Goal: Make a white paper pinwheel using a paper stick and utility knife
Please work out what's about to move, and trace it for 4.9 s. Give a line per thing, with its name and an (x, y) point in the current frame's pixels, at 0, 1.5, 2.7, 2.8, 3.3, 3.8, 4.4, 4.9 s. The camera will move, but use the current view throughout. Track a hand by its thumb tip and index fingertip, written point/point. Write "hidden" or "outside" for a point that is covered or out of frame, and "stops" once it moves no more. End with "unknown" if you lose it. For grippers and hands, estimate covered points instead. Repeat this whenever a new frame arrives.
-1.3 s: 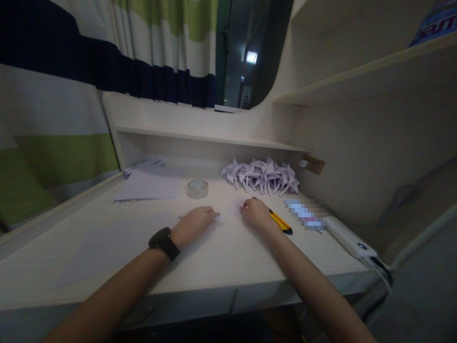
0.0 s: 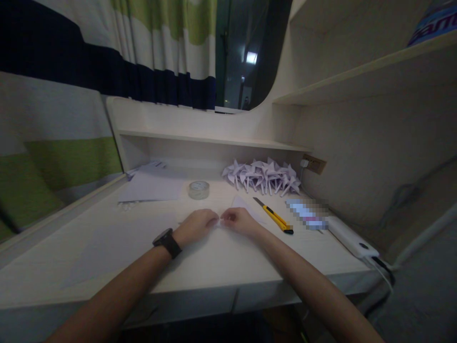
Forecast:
yellow utility knife: (274, 216) (268, 208) (258, 204) (256, 207) (253, 193) (262, 198) (262, 203) (262, 204)
left hand: (215, 220)/(218, 223) (224, 231)/(225, 238) (220, 216)/(225, 212) (217, 206)/(218, 199) (223, 201)/(223, 209) (224, 223)/(226, 227) (227, 229)/(230, 235) (226, 231)/(232, 233)
right hand: (225, 222)/(222, 221) (275, 218)/(276, 215) (275, 216)/(276, 215) (274, 216)/(274, 214) (254, 199)/(250, 194) (246, 208)/(247, 208) (244, 217)/(246, 216) (244, 219)/(244, 218)

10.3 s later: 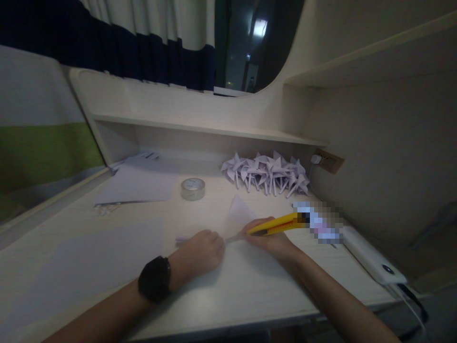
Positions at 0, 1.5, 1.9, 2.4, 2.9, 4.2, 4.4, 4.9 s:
yellow utility knife: (271, 227) (271, 227) (271, 226) (270, 227) (270, 226) (298, 203) (303, 197) (288, 192)
rolled white paper stick: (200, 241) (201, 238) (202, 237) (200, 240) (200, 241) (200, 231) (199, 232) (197, 229)
left hand: (218, 252)/(218, 252) (218, 249)/(217, 251) (220, 247)/(221, 247) (219, 250)/(218, 251) (219, 250)/(217, 252) (220, 243)/(229, 235) (218, 240)/(229, 233) (214, 232)/(227, 222)
right hand: (243, 237)/(243, 235) (244, 238)/(243, 236) (244, 238)/(243, 236) (244, 237)/(243, 235) (243, 237)/(243, 234) (276, 202)/(275, 203) (282, 194)/(282, 205) (273, 198)/(281, 210)

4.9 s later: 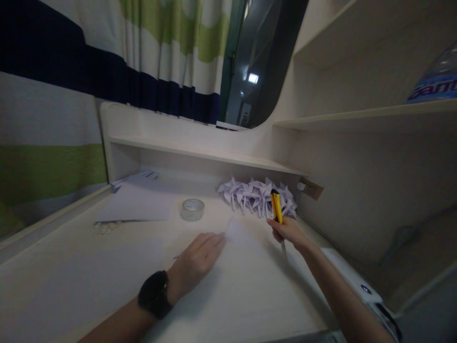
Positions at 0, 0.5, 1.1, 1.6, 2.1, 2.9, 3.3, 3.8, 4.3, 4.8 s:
yellow utility knife: (278, 215) (235, 219) (232, 220) (233, 221) (269, 222) (247, 264) (247, 266) (240, 275) (234, 279) (237, 276)
rolled white paper stick: (200, 248) (207, 243) (206, 245) (204, 264) (200, 255) (199, 255) (199, 255) (200, 256) (195, 253) (200, 243)
left hand: (215, 251)/(227, 241) (220, 238)/(221, 228) (217, 235)/(219, 228) (218, 235)/(217, 233) (213, 230)/(217, 235) (212, 229)/(213, 237) (213, 229)/(213, 237) (213, 232)/(213, 238) (212, 228)/(212, 237) (210, 229)/(212, 231)
right hand: (266, 220)/(274, 232) (225, 234)/(227, 240) (222, 236)/(222, 241) (226, 233)/(226, 237) (250, 217)/(246, 222) (226, 249)/(224, 244) (225, 250)/(224, 244) (223, 255)/(221, 249) (217, 260)/(214, 249) (216, 257)/(218, 243)

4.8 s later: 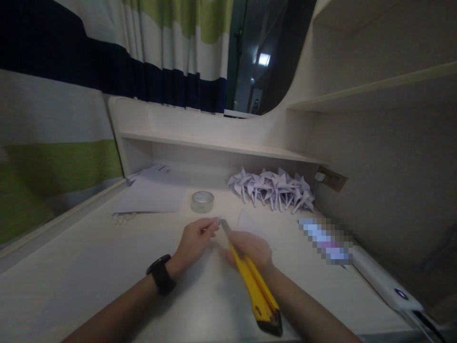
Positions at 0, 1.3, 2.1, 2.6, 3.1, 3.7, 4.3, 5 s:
yellow utility knife: (248, 272) (257, 263) (294, 216) (285, 221) (283, 226) (280, 230) stops
rolled white paper stick: (209, 236) (211, 233) (226, 219) (228, 213) (213, 221) (190, 233) (190, 230) (235, 216)
folded white paper triangle: (247, 222) (247, 222) (247, 222) (247, 222) (247, 222) (253, 251) (246, 249) (246, 249)
left hand: (219, 223)/(222, 224) (219, 221)/(221, 225) (224, 216)/(227, 214) (230, 210)/(230, 211) (237, 215)/(239, 216) (258, 275)/(252, 243) (187, 236)/(186, 238) (221, 224)/(223, 223)
right hand: (226, 251)/(227, 237) (235, 244)/(236, 233) (288, 204)/(288, 214) (286, 205)/(281, 219) (281, 208)/(278, 222) (275, 213)/(275, 221) stops

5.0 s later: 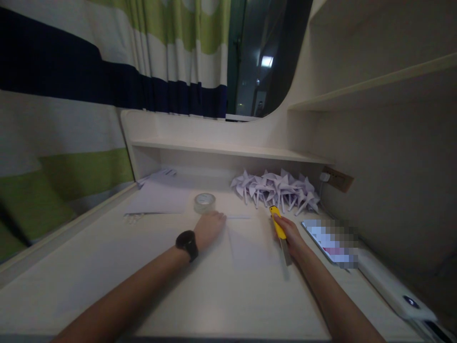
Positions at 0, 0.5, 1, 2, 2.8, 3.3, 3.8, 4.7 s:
yellow utility knife: (281, 232) (281, 233) (281, 234) (277, 217) (279, 243) (285, 248) (283, 247) (279, 247)
folded white paper triangle: (245, 248) (245, 248) (245, 248) (224, 241) (220, 232) (219, 238) (220, 237) (219, 248)
left hand: (221, 225)/(223, 224) (150, 256)/(160, 239) (243, 252)/(245, 234) (219, 232)/(214, 237) (216, 227)/(215, 232) (215, 233)/(213, 237) (216, 228)/(215, 235) (224, 237)/(221, 238)
right hand: (273, 215)/(274, 222) (275, 216)/(276, 209) (274, 220)/(272, 219) (268, 220)/(270, 217) (274, 245)/(295, 251) (272, 247)/(289, 248) unknown

